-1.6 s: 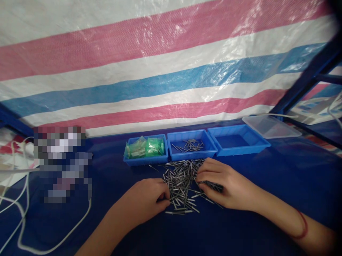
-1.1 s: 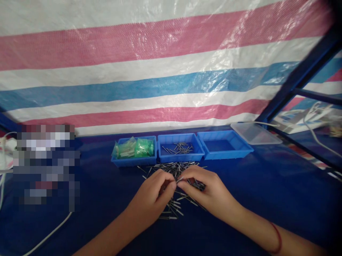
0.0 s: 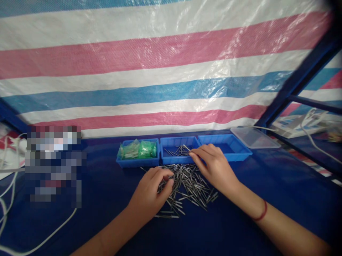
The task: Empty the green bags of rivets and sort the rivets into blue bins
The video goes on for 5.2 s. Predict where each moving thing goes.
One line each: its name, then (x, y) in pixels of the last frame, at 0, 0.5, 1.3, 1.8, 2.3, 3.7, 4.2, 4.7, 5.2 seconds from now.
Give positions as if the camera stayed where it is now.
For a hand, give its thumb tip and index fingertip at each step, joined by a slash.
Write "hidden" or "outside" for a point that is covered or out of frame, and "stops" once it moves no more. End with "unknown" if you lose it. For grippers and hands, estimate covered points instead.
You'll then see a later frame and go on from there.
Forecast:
left hand: (171, 182)/(174, 178) (177, 195)/(182, 192) (178, 195)/(180, 192) (180, 192)/(181, 183) (180, 185)/(179, 189) (176, 185)/(179, 185) (176, 185)/(179, 189) (176, 186)/(179, 190) (178, 189)/(180, 190)
right hand: (191, 157)/(189, 155) (188, 186)/(183, 188) (188, 185)/(187, 189) (184, 178)/(184, 183) (179, 182)/(183, 186) (205, 164)/(205, 170) (224, 197)/(218, 195) (206, 187)/(208, 190) (209, 194)/(206, 192)

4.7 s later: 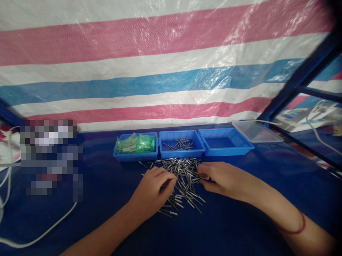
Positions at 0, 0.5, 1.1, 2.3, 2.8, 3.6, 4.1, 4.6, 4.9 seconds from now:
metal rivet: hidden hidden (183, 185) (177, 171) hidden hidden hidden hidden hidden
metal rivet: hidden hidden hidden hidden hidden (194, 164) (179, 179) (177, 177) (176, 169)
left hand: (174, 181)/(177, 185) (175, 183)/(178, 185) (181, 186)/(184, 183) (176, 180)/(174, 180) (176, 181)/(177, 177) (177, 181)/(179, 175) (179, 183)/(181, 180) (179, 182)/(176, 181) (176, 178)/(174, 173)
right hand: (205, 181)/(206, 184) (207, 189)/(205, 187) (188, 184)/(185, 189) (185, 175)/(181, 177) (202, 158)/(204, 164) (195, 167)/(192, 168) (185, 183)/(178, 183) (184, 180)/(181, 182) (185, 171)/(180, 171)

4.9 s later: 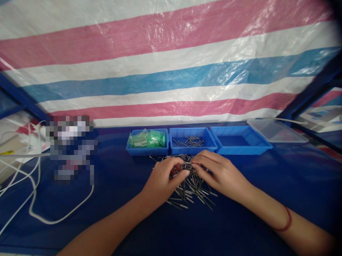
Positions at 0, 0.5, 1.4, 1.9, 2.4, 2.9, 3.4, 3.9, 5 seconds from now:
left hand: (187, 172)/(185, 167) (184, 172)/(186, 169) (186, 180)/(189, 179) (186, 181)/(189, 182) (186, 182)/(189, 182) (187, 180)/(191, 177) (190, 176)/(191, 173) (190, 175)/(193, 173) (183, 172)/(188, 161)
right hand: (197, 166)/(192, 166) (212, 159)/(212, 164) (210, 164)/(210, 167) (209, 164)/(204, 165) (213, 164)/(205, 165) (218, 165)/(219, 168) (192, 177)/(192, 179) (191, 175)/(187, 175) (213, 142)/(210, 133)

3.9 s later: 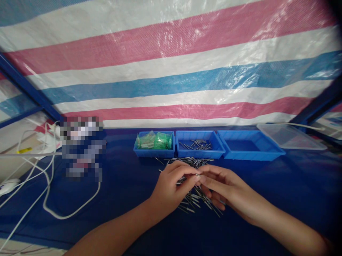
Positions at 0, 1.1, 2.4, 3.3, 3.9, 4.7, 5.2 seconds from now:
metal rivet: hidden hidden (207, 159) (194, 170) (208, 149) hidden hidden
left hand: (197, 178)/(200, 175) (190, 174)/(196, 163) (199, 181)/(193, 161) (190, 171)/(193, 169) (185, 167)/(191, 160) (188, 168)/(193, 169) (191, 172)/(196, 173)
right hand: (199, 177)/(195, 177) (221, 145)/(218, 137) (213, 163)/(213, 164) (198, 176)/(194, 173) (211, 156)/(207, 150) (208, 187)/(204, 189) (206, 185)/(206, 187)

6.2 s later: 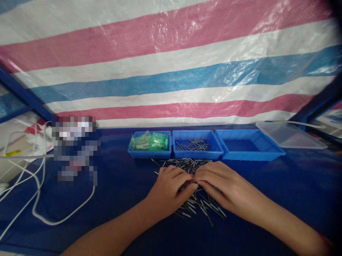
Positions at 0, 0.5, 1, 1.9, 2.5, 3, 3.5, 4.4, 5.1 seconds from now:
metal rivet: (193, 180) (191, 180) (189, 173) hidden hidden hidden hidden hidden hidden
metal rivet: hidden hidden hidden hidden (193, 176) (190, 179) (200, 142) hidden hidden
left hand: (196, 187)/(195, 185) (195, 187)/(192, 189) (190, 177)/(186, 183) (186, 180)/(187, 182) (192, 182)/(192, 181) (194, 184)/(192, 183) (187, 178)/(190, 179) (186, 181)/(190, 182) (193, 184)/(192, 185)
right hand: (201, 183)/(195, 186) (195, 183)/(193, 183) (198, 176)/(192, 175) (201, 184)/(201, 190) (197, 180)/(196, 177) (198, 181)/(192, 180) (206, 148)/(204, 143) (198, 183)/(198, 188) (194, 183)/(191, 182)

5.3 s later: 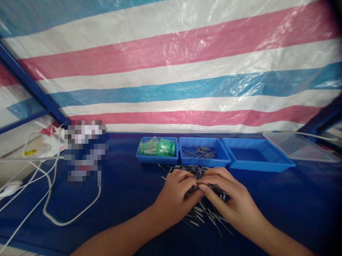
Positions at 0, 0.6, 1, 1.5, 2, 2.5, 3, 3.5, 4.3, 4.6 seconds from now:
left hand: (203, 193)/(201, 191) (196, 184)/(195, 181) (188, 185)/(191, 175) (180, 206)/(179, 204) (183, 229)/(178, 221) (186, 220)/(181, 217) (193, 204)/(187, 204) (203, 191)/(199, 186) (195, 183)/(198, 179) (198, 185)/(201, 189)
right hand: (204, 188)/(200, 187) (207, 182)/(201, 179) (212, 164)/(211, 158) (199, 228)/(190, 221) (187, 210)/(190, 212) (190, 209)/(195, 216) (204, 194)/(198, 198) (204, 190)/(200, 191) (204, 185)/(204, 185) (206, 191)/(206, 188)

